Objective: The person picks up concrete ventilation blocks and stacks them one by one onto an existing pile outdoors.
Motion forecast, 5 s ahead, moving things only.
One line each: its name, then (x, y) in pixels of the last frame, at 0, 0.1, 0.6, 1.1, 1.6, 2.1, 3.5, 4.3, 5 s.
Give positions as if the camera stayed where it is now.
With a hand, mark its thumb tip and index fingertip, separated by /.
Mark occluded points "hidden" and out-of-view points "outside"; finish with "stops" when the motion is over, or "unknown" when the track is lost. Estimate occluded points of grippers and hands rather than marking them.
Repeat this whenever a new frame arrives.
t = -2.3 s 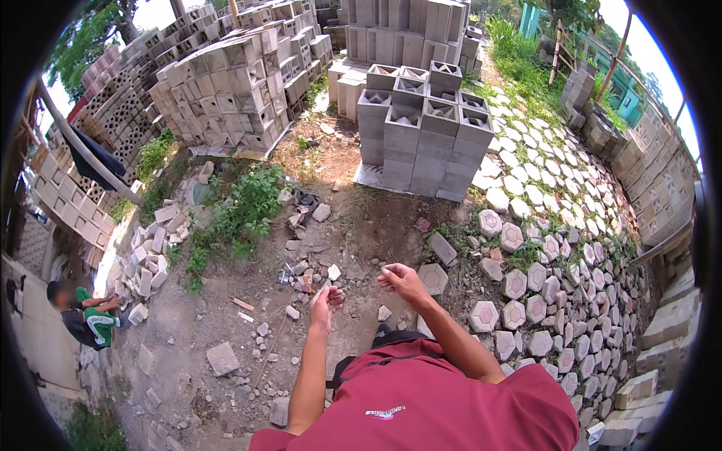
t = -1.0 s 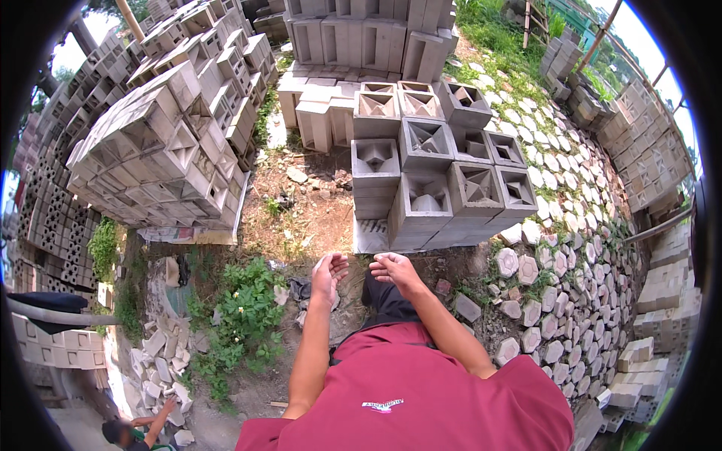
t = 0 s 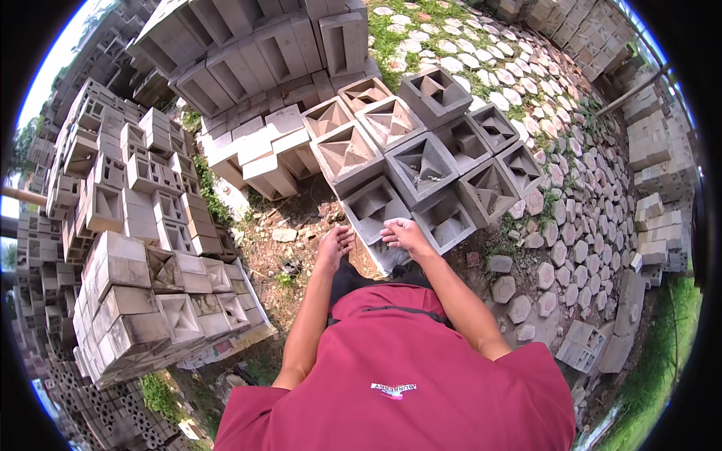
gray concrete ventilation block with rectangular openings: (377, 211) (377, 211) (377, 211) (381, 219) (374, 229) (377, 254) (442, 378) (543, 386) (591, 364)
left hand: (340, 226)/(351, 228) (345, 213)/(354, 219) (350, 205)/(347, 207) (358, 216)/(353, 210) (349, 221)/(341, 213) (367, 215)/(376, 229) (466, 344)/(460, 356) (567, 361)/(556, 369) (606, 341)/(599, 348)
right hand: (391, 223)/(388, 227) (396, 214)/(393, 218) (386, 235)/(403, 244) (389, 234)/(405, 240) (379, 254)/(389, 253) (396, 273)/(411, 271) (443, 417)/(446, 395) (531, 419)/(533, 404) (589, 390)/(586, 376)

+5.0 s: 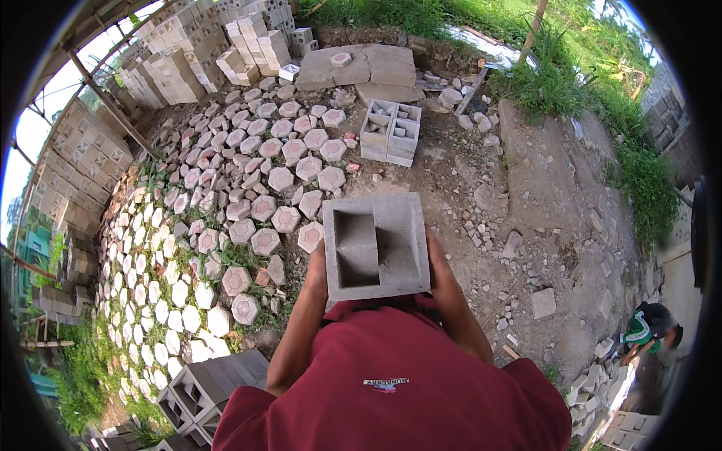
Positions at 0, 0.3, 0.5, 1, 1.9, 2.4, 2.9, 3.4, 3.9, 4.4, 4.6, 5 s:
gray concrete ventilation block with rectangular openings: (376, 246) (365, 192) (361, 168) (324, 106) (301, 53) (317, 40) (323, 34) (347, 40) (363, 66) (370, 103) (375, 105) (376, 110)
left hand: (325, 235)/(346, 233) (320, 187)/(337, 184) (322, 159)/(338, 160) (291, 101)/(303, 105) (276, 51)/(285, 54) (300, 33)/(308, 36) (319, 24)/(323, 29) (350, 28)/(352, 35) (373, 60)/(372, 67) (382, 95)/(380, 102) (385, 97)/(381, 104) (388, 102)/(386, 108)
right hand: (426, 219)/(403, 225) (405, 161)/(394, 176) (399, 145)/(385, 161) (358, 90)/(344, 104) (328, 41)/(321, 51) (345, 33)/(337, 41) (344, 34)/(340, 33) (364, 48)/(361, 46) (373, 77)/(372, 76) (377, 117)/(375, 122) (384, 117)/(376, 127) (382, 125)/(374, 133)

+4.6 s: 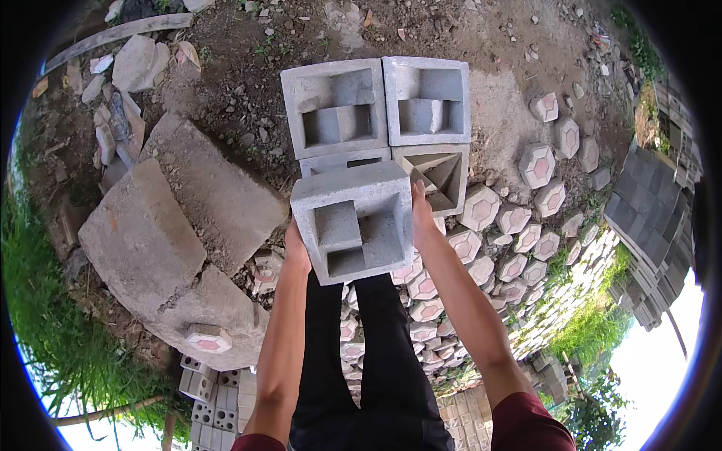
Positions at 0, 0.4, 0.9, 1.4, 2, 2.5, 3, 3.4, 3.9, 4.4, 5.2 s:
gray concrete ventilation block with rectangular openings: (354, 222) (354, 208) stops
left hand: (294, 208)/(314, 203) (299, 191)/(314, 186) (302, 192)/(317, 188) (307, 190)/(322, 186) (305, 191)/(320, 187) (305, 190)/(321, 186) (304, 188)/(319, 185) (306, 183)/(326, 183) (310, 186)/(326, 183) (308, 189)/(324, 187) (305, 190)/(321, 186)
right hand: (410, 180)/(416, 185) (409, 172)/(411, 181) (408, 173)/(400, 175) (417, 177)/(408, 175) (417, 173)/(405, 174) stops

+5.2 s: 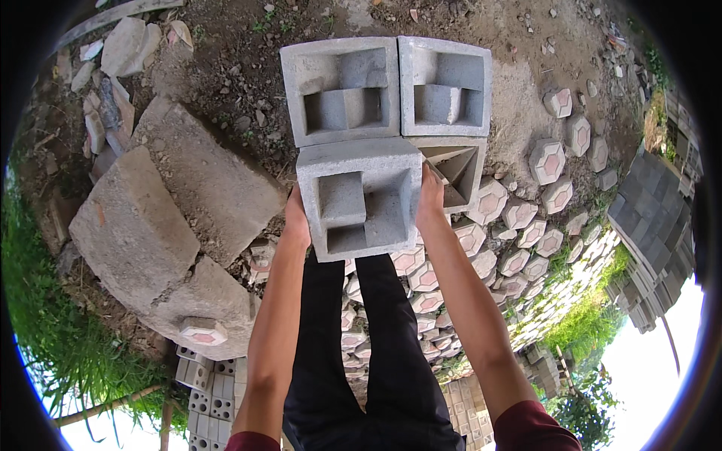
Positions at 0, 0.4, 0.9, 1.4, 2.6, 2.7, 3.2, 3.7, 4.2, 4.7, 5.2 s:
left hand: (301, 182)/(318, 176) (307, 169)/(325, 168) (315, 286)/(331, 253) outside/(415, 448) (614, 369)/(606, 365) (625, 354)/(617, 353) (671, 298)/(664, 300) (693, 277)/(688, 276) unknown
right hand: (424, 160)/(409, 165) (437, 157)/(418, 164) (459, 271)/(444, 269) (519, 450)/outside (593, 379)/(590, 378) (603, 368)/(600, 367) (640, 333)/(638, 331) (676, 297)/(674, 295) (689, 258)/(688, 255) unknown

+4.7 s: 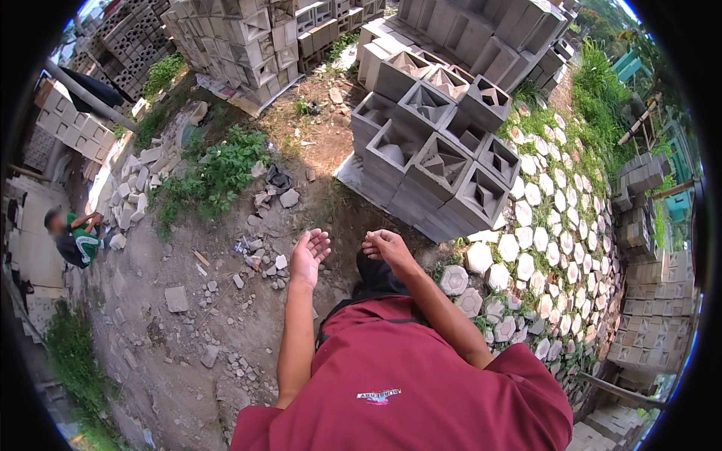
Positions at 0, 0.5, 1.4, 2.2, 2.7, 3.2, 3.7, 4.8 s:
concrete ventilation block with star pattern: (404, 72) (404, 72) (404, 72) (404, 72) (404, 72) (400, 84) (394, 90) (353, 71)
left hand: (307, 233)/(319, 232) (297, 125)/(308, 129) (302, 48)/(309, 55) (348, 51)/(352, 60) (405, 51)/(403, 56) (421, 73)/(416, 77) (417, 82)/(411, 88) (387, 69)/(375, 79)
right hand: (370, 232)/(369, 240) (358, 106)/(354, 113) (348, 72)/(347, 79) (381, 72)/(378, 83) (408, 71)/(398, 86) (403, 96)/(390, 102) (398, 109)/(394, 107) (336, 78)/(343, 90)

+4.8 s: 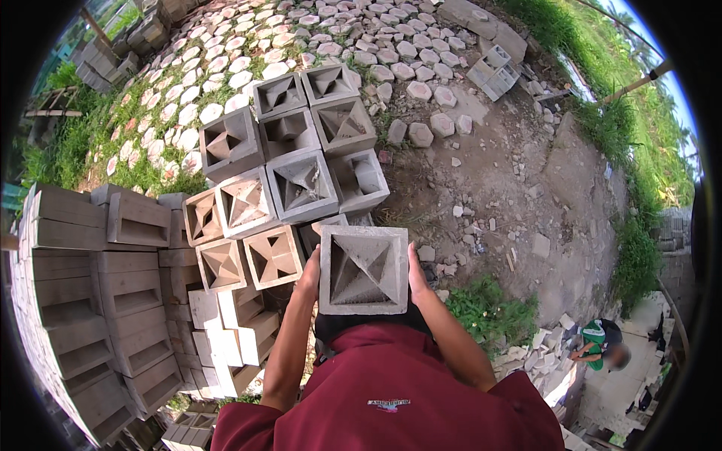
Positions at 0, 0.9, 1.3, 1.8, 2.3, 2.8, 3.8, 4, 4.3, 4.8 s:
concrete ventilation block with star pattern: (363, 269) (497, 230) (511, 170) (520, 124) (527, 97) (519, 64) (517, 45) (519, 47) (517, 47) (496, 59)
left hand: (321, 245)/(340, 248) (479, 198)/(485, 208) (491, 137)/(498, 149) (498, 99)/(502, 108) (509, 77)/(512, 85) (502, 48)/(505, 55) (506, 32)/(509, 37) (506, 32)/(510, 38) (504, 33)/(509, 38) (487, 49)/(488, 53)
right hand: (415, 244)/(393, 248) (537, 228)/(512, 225) (546, 176)/(523, 172) (553, 129)/(534, 127) (554, 103)/(538, 100) (543, 71)/(530, 69) (531, 53)/(525, 51) (532, 53)/(525, 51) (531, 55)/(523, 53) (509, 67)/(503, 67)

